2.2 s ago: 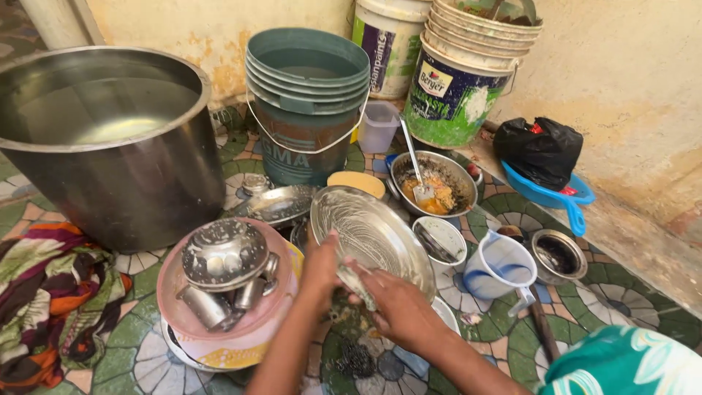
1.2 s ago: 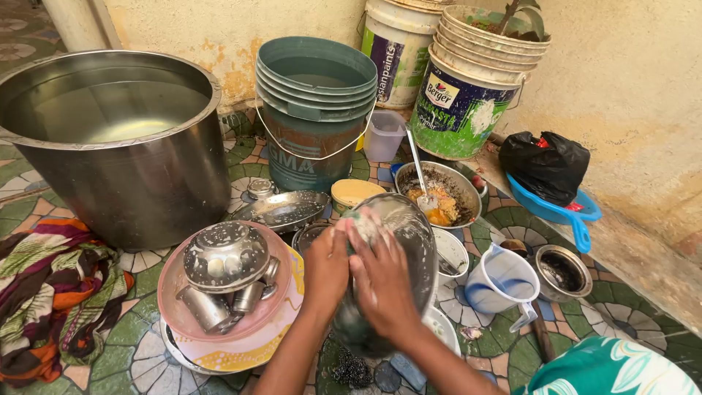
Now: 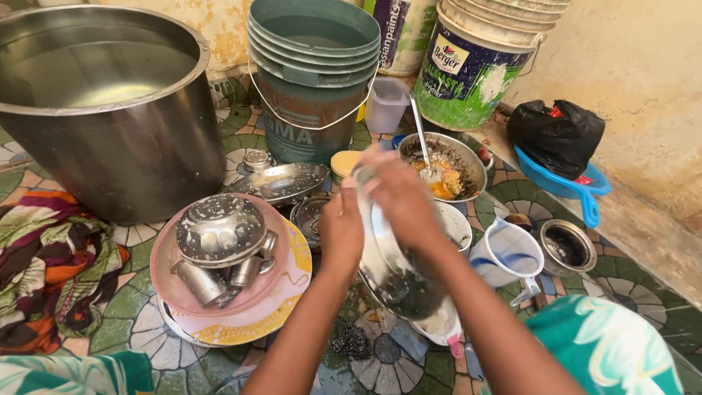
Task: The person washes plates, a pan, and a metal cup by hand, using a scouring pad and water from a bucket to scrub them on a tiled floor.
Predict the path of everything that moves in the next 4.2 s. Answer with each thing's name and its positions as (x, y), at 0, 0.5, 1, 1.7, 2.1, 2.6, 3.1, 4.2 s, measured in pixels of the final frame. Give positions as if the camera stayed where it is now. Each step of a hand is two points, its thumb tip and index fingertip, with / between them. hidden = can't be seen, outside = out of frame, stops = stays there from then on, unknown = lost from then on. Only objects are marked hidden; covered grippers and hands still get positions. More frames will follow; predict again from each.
round steel plate: (393, 258) (377, 197) (385, 165) (418, 218) (309, 159) (273, 168) (265, 165) (265, 165)
green scouring pad: (365, 176) (354, 159) (493, 164) (400, 229) (488, 205) (466, 228) (444, 251) hidden
left hand: (344, 181)/(358, 193) (330, 167)/(344, 168) (271, 147)/(301, 156) (353, 205)/(365, 215) (298, 182)/(305, 177) (289, 168)/(294, 170) (388, 208)/(381, 207) (310, 163)/(311, 152)
right hand: (377, 189)/(371, 177) (347, 201)/(342, 171) (461, 166)/(455, 163) (390, 239)/(387, 202) (469, 209)/(465, 197) (461, 235)/(461, 223) (435, 262)/(447, 256) (422, 199)/(421, 190)

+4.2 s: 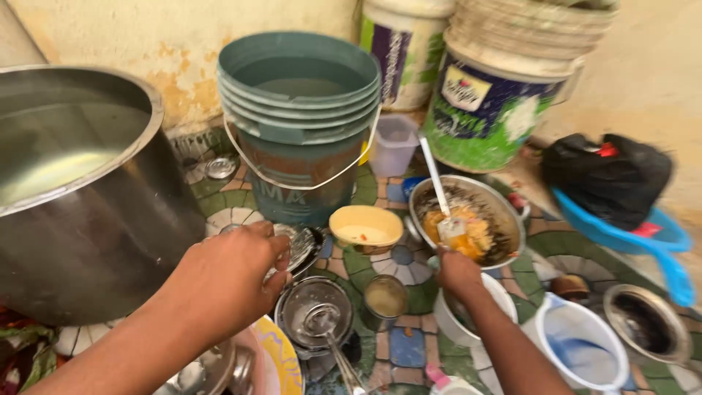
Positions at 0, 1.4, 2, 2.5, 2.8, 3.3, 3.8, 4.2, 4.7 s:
green scouring pad: hidden (430, 320) (431, 314) (431, 299) (463, 227) (531, 212) (475, 297) (497, 277) (449, 329)
steel spatula: (439, 189) (388, 276) outside outside (333, 385) (331, 378) outside outside outside
dirty two-handled metal pan: (466, 222) (478, 340) outside stops
left hand: (277, 279)/(280, 259) (295, 344)/(307, 317) (362, 371)/(349, 304) (361, 337)/(339, 354) (356, 321)/(337, 341) (344, 341)/(310, 369) (379, 367)/outside (338, 388)/(330, 382) outside
right hand: (444, 269)/(441, 255) (432, 330)/(441, 297) (414, 321)/(404, 308) (410, 263)/(406, 230) (445, 192)/(426, 209) (498, 186)/(469, 203) (470, 260)/(476, 219) (492, 237)/(478, 248) (427, 292)/(448, 318)

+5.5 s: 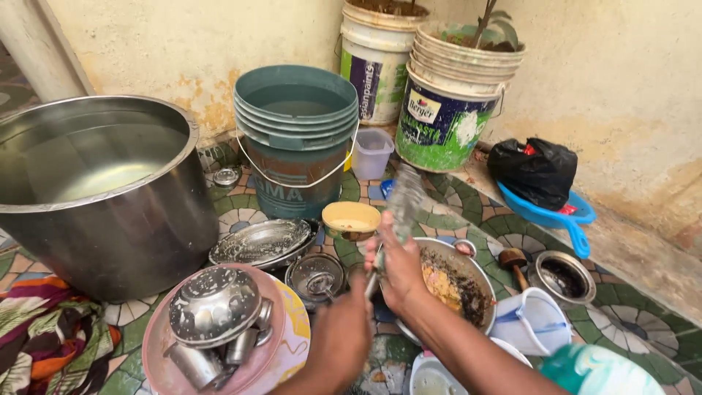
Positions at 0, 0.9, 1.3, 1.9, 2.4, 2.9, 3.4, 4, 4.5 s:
green scouring pad: (381, 257) (404, 272) (446, 294) (302, 285) (365, 302) (422, 318) (474, 332) (548, 292) (618, 254)
steel spatula: (389, 236) (340, 253) (329, 225) (280, 243) (262, 244) (250, 214) stops
dirty two-handled metal pan: (450, 287) (450, 287) (450, 287) (450, 287) (450, 287) (435, 286) (432, 279) (470, 210) (504, 232)
left hand: (365, 304)/(356, 284) (301, 243)/(304, 236) (257, 185)/(257, 178) (267, 194)/(253, 188) (260, 216)/(253, 210) (261, 235)/(259, 233) (266, 244)/(268, 240) (343, 230)/(341, 224) (370, 253)/(368, 234)
right hand: (387, 218)/(380, 229) (389, 287)/(394, 277) (396, 284)/(418, 294) (293, 272)/(283, 277) (361, 274)/(359, 275) (457, 327)/(454, 331) (454, 323)/(475, 319) (540, 243)/(543, 227) (588, 260)/(594, 230)

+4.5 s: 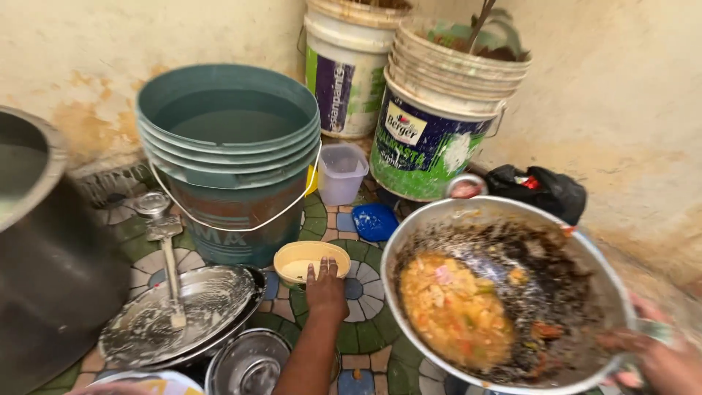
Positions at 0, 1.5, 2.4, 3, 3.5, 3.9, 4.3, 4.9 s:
green scouring pad: (654, 331) (518, 297) (507, 295) (626, 287) (692, 283) outside (663, 302) (559, 333)
dirty two-handled metal pan: (507, 294) (448, 303) (401, 299) (235, 288) (240, 293) (216, 286) (209, 270) (202, 297)
oval yellow plastic tub: (311, 263) (376, 340) (384, 352) (384, 352) (414, 307) (663, 256) (701, 344) (654, 302)
small steel pot: (580, 358) (580, 358) (580, 358) (580, 358) (580, 358) (580, 358) (580, 358) (566, 350)
left hand: (336, 303)/(335, 276) (356, 392)/(361, 383) (252, 336)/(224, 313) (167, 342)/(178, 329) (165, 367)/(159, 358) (173, 370)/(170, 352) (178, 372)/(171, 363) (143, 368)/(141, 369)
right hand: (613, 335)/(620, 292) (505, 301)/(508, 258) (487, 308)/(493, 252) (416, 345)/(427, 328) (440, 341)/(456, 339) (643, 314)/(681, 316) (606, 360)/(624, 355) outside/(554, 369)

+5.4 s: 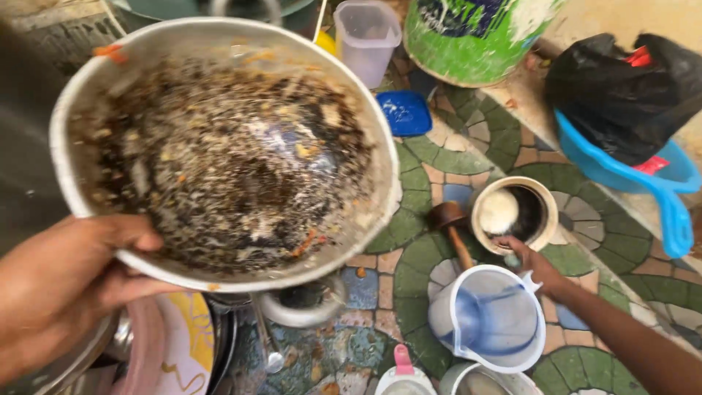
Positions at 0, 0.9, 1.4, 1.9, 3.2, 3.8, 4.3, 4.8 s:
green scouring pad: (512, 260) (540, 266) (615, 281) hidden hidden hidden hidden hidden
dirty two-handled metal pan: (228, 154) (243, 154) (238, 287) outside outside outside (314, 388) outside
small steel pot: (513, 216) hidden hidden (349, 219) stops
steel wool scrubber: hidden hidden outside (340, 385) (412, 381) (294, 386) (302, 379) (410, 347)
left hand: (147, 242)/(151, 249) (169, 248)/(185, 243) outside/(87, 290) outside/(6, 347) (251, 391)/(283, 334) (235, 386)/(260, 321) (248, 355)/(276, 297) (238, 352)/(257, 297)
right hand: (501, 280)/(493, 244) (426, 223)/(417, 204) (514, 263)/(518, 277) outside/(349, 383) outside/(420, 362) outside/(258, 388) outside/(276, 378) (402, 374)/(415, 354)

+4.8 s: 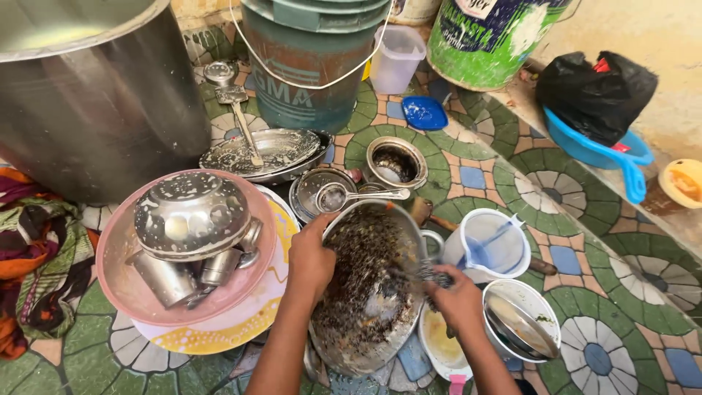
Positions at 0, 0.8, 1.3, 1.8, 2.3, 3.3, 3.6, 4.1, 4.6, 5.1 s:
dirty two-handled metal pan: (367, 287) (386, 309) (396, 313) (390, 321) (414, 300) (400, 304) (407, 299) (388, 311) (392, 322) (396, 316)
steel wool scrubber: (434, 275) (495, 340) (504, 339) (456, 275) (371, 274) (374, 353) (377, 279) (413, 289) (401, 283) (419, 256)
left hand: (321, 251)/(336, 212) (321, 253)/(319, 238) (340, 245)/(342, 242) (332, 254)/(335, 243) (352, 256)/(348, 255) (329, 263)/(331, 254) (336, 261)/(337, 254) (334, 259)/(335, 249) (334, 262)/(333, 257) (340, 262)/(334, 268)
right hand: (431, 289)/(439, 278) (485, 346)/(507, 325) (495, 327)/(516, 332) (451, 289)/(466, 270) (366, 273)/(369, 267) (388, 358)/(381, 336) (377, 295)/(385, 287) (426, 315)/(420, 304) (396, 283)/(403, 276) (423, 247)/(435, 240)

